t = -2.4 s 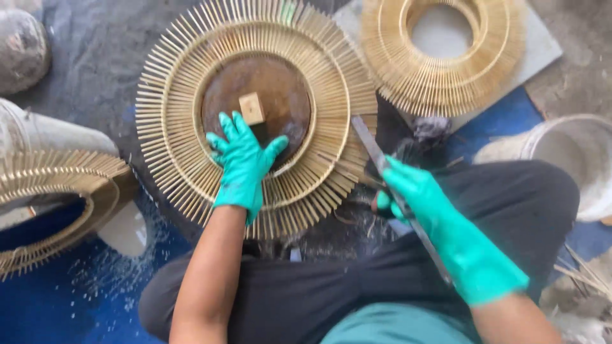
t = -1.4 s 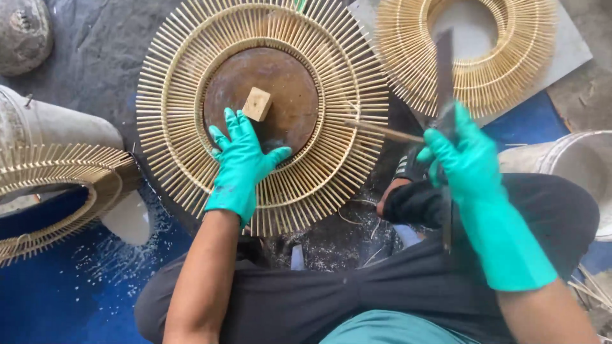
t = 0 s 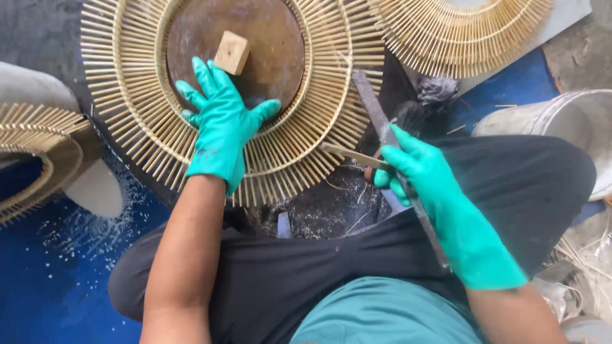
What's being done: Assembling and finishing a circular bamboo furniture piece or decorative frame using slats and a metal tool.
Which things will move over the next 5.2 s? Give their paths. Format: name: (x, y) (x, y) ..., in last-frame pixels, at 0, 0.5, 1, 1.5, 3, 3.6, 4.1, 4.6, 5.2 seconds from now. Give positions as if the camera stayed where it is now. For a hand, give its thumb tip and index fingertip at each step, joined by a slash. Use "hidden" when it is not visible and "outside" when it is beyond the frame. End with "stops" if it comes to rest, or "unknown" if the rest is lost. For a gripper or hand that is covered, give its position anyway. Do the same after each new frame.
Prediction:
long flat metal tool: (400, 170) (411, 168) (440, 34) (423, 58) (427, 104) (464, 53) (435, 93) (434, 90) outside
thin bamboo stick: (368, 161) (376, 162) (426, 47) (409, 67) (322, 108) (354, 78) (353, 80) (316, 129) (387, 36)
left hand: (279, 106)/(205, 61) (269, 112)/(205, 55) (264, 106)/(196, 53) (259, 114)/(202, 48) (264, 104)/(205, 43) (263, 106)/(207, 46) (264, 108)/(208, 49) (262, 114)/(208, 53) (256, 111)/(218, 50)
right hand: (387, 150)/(381, 128) (396, 146)/(395, 124) (406, 41)/outside (393, 59)/(407, 61) (345, 94)/(343, 95) (380, 65)/(378, 62) (368, 85)/(367, 81) (324, 112)/(324, 108) (408, 26)/(415, 26)

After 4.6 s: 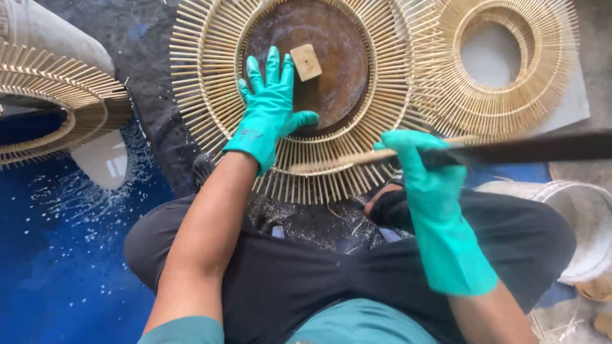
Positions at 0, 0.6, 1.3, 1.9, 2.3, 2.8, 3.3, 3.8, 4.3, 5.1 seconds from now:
circular bamboo slat frame: (305, 73) (309, 73) (313, 75) (313, 80) (313, 82) (310, 84) (311, 80) (318, 89) (312, 75) (316, 81)
long flat metal tool: (507, 153) (553, 68) (478, 72) (474, 70) (493, 75) (485, 111) (435, 211) (439, 193) (416, 225) (434, 204)
thin bamboo stick: (382, 155) (459, 95) (461, 108) (465, 104) (470, 105) (455, 90) (406, 179) (420, 181) (385, 203) (411, 188)
round brown wooden turntable with center block: (306, 65) (310, 67) (310, 70) (310, 73) (310, 76) (308, 80) (309, 74) (314, 82) (310, 67) (313, 76)
left hand: (314, 125)/(285, 58) (309, 122)/(294, 58) (314, 130)/(289, 64) (321, 127)/(286, 62) (312, 126)/(285, 65) (320, 130)/(284, 65) (326, 118)/(284, 59) (317, 127)/(291, 59) (326, 116)/(284, 56) (316, 127)/(290, 64)
right hand: (398, 142)/(395, 138) (484, 94)/(483, 95) (450, 99)/(456, 108) (449, 94)/(457, 101) (458, 97)/(462, 103) (471, 103)/(463, 112) (428, 184)/(424, 164) (436, 173)/(435, 155) (415, 195)/(411, 181) (432, 181)/(435, 159)

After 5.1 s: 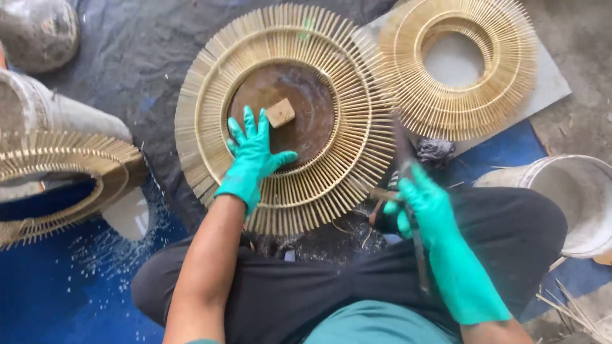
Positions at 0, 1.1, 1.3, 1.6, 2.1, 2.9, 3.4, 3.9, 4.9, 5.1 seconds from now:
circular bamboo slat frame: (285, 119) (279, 122) (278, 122) (279, 124) (275, 116) (278, 120) (274, 118) (269, 117) stops
long flat metal tool: (411, 205) (448, 96) (417, 107) (416, 111) (453, 139) (436, 93) (456, 81) (448, 106) (450, 98) (452, 106)
thin bamboo stick: (387, 195) (436, 114) (411, 118) (414, 124) (381, 143) (417, 112) (391, 116) (356, 141) (350, 124) (351, 125)
round brown wooden turntable with center block: (281, 116) (277, 120) (276, 118) (277, 121) (273, 114) (276, 117) (273, 114) stops
left hand: (294, 158)/(260, 110) (288, 155)/(256, 110) (294, 155)/(252, 108) (293, 157)/(255, 111) (296, 158)/(250, 110) (295, 156)/(254, 110) (291, 154)/(248, 110) (291, 152)/(245, 107) (289, 155)/(249, 109) (289, 157)/(250, 108)
right hand: (401, 185)/(404, 164) (424, 105)/(439, 108) (398, 111)/(412, 112) (400, 118)/(411, 118) (395, 125)/(389, 124) (405, 111)/(419, 118) (409, 106)/(414, 109) (377, 125)/(377, 121) (380, 114)/(380, 112) (381, 115)/(381, 111)

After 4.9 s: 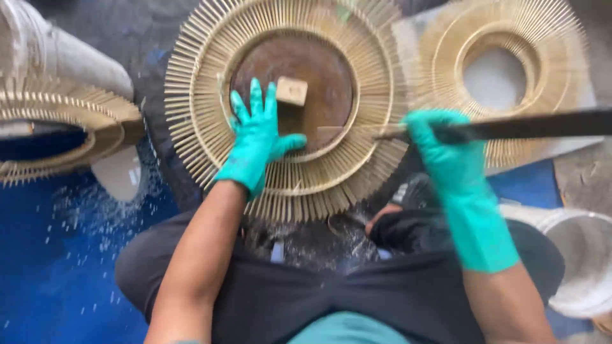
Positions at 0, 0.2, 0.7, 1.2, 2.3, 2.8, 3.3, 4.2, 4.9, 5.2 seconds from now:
circular bamboo slat frame: (291, 97) (291, 98) (297, 102) (295, 101) (298, 100) (304, 104) (303, 107) (303, 115) stops
long flat metal tool: (497, 128) (495, 137) (498, 143) (488, 116) (512, 152) (503, 169) (476, 121) (492, 159) (536, 107) (496, 111)
thin bamboo stick: (378, 130) (377, 131) (385, 142) (454, 139) (394, 142) (387, 160) (447, 142) (382, 166) (448, 116) (469, 134)
round brown wooden turntable with center block: (292, 94) (291, 94) (299, 99) (295, 98) (299, 97) (304, 98) (301, 100) (305, 110) (303, 109) (301, 114)
left hand: (303, 146)/(270, 87) (302, 148)/(272, 86) (297, 151)/(281, 87) (304, 149)/(274, 87) (300, 146)/(282, 87) (295, 151)/(290, 92) (310, 150)/(282, 92) (307, 149)/(284, 91) (301, 147)/(284, 95) (307, 144)/(290, 94)
right hand: (414, 127)/(414, 125) (413, 128)/(414, 124) (416, 136)/(418, 135) (440, 131)/(448, 141) (425, 136)/(427, 133) (415, 150)/(416, 149) (437, 133)/(446, 142) (414, 156)/(419, 151) (474, 118)/(477, 125) (450, 125)/(467, 137)

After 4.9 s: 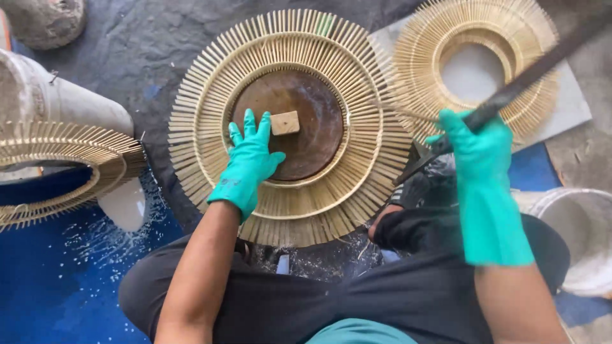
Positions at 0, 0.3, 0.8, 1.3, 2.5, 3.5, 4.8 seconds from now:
circular bamboo slat frame: (289, 127) (287, 131) (287, 131) (283, 130) (282, 140) (286, 130) (306, 132)
long flat metal tool: (502, 98) (472, 103) (435, 115) (431, 207) (436, 233) (423, 213) outside
thin bamboo stick: (421, 116) (449, 129) (401, 130) (401, 210) (397, 224) (390, 208) (607, 209)
left hand: (288, 161)/(267, 113) (294, 157)/(272, 111) (291, 161)/(274, 111) (296, 163)/(267, 108) (295, 174)/(258, 121) (294, 170)/(263, 117) (326, 238)/(330, 200)
right hand: (445, 115)/(450, 121) (429, 123)/(448, 132) (410, 130)/(421, 139) (416, 177)/(405, 165) (416, 191)/(406, 175) (409, 180)/(399, 168) (595, 234)/outside

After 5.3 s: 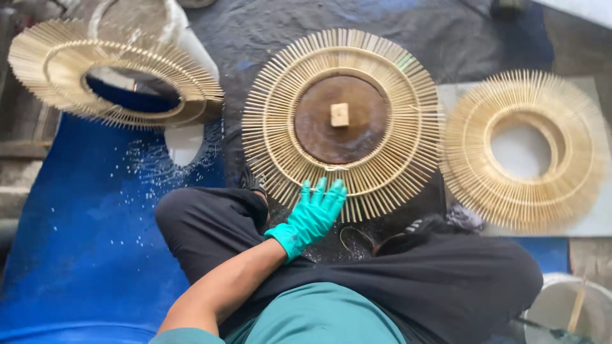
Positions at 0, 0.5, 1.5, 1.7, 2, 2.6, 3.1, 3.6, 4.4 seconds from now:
circular bamboo slat frame: (341, 124) (326, 121) (319, 127) (321, 133) (322, 132) (321, 114) (327, 122) (365, 46) (325, 109)
left hand: (331, 211)/(342, 189) (330, 225)/(339, 191) (296, 88)/(282, 86) (302, 84)/(288, 83) (307, 80)/(297, 79) (279, 122)/(261, 104) (305, 194)/(316, 169) (287, 56)/(297, 46) (228, 126)/(227, 123)

